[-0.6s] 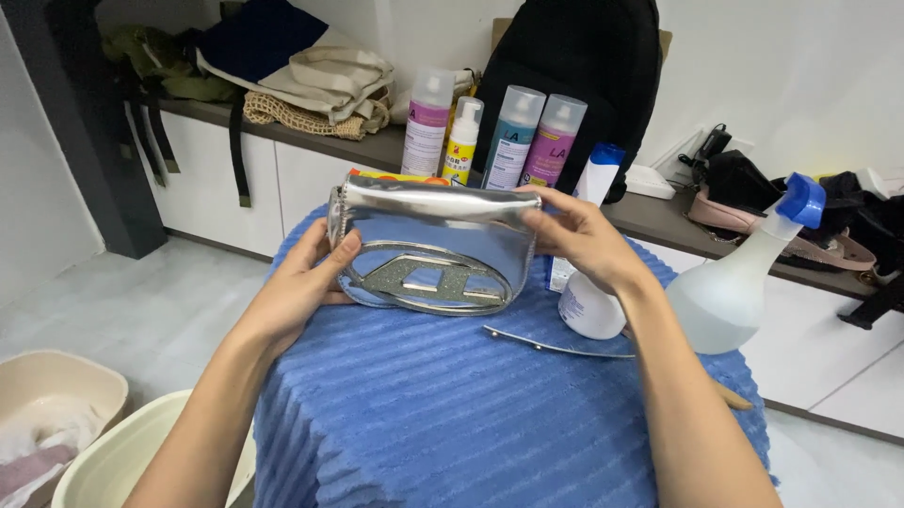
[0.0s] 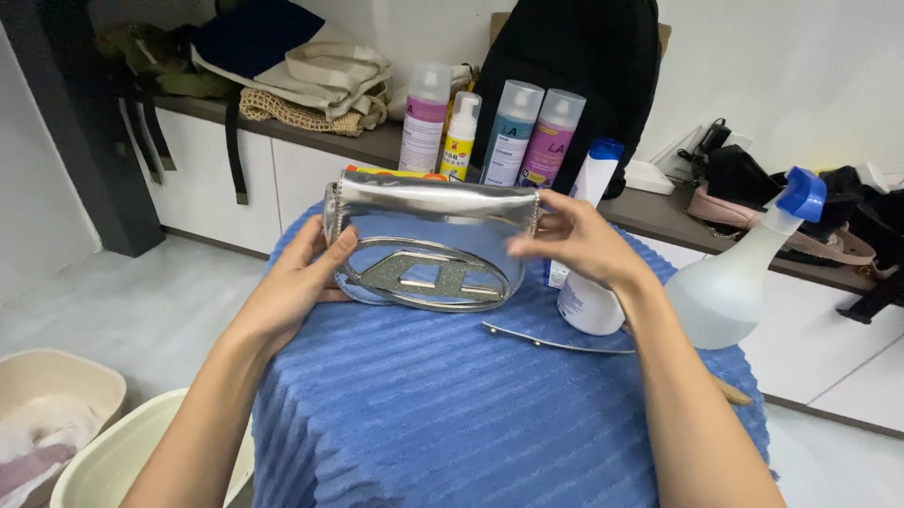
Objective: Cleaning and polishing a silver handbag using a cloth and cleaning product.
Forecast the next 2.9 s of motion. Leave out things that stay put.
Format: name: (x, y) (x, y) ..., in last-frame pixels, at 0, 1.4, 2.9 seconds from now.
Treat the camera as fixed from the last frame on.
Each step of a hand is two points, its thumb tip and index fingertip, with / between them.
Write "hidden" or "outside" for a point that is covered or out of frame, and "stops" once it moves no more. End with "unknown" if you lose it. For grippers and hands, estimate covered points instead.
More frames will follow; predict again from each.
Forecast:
right hand: (507, 256)/(505, 195) (473, 244)/(512, 161) (476, 240)/(497, 186)

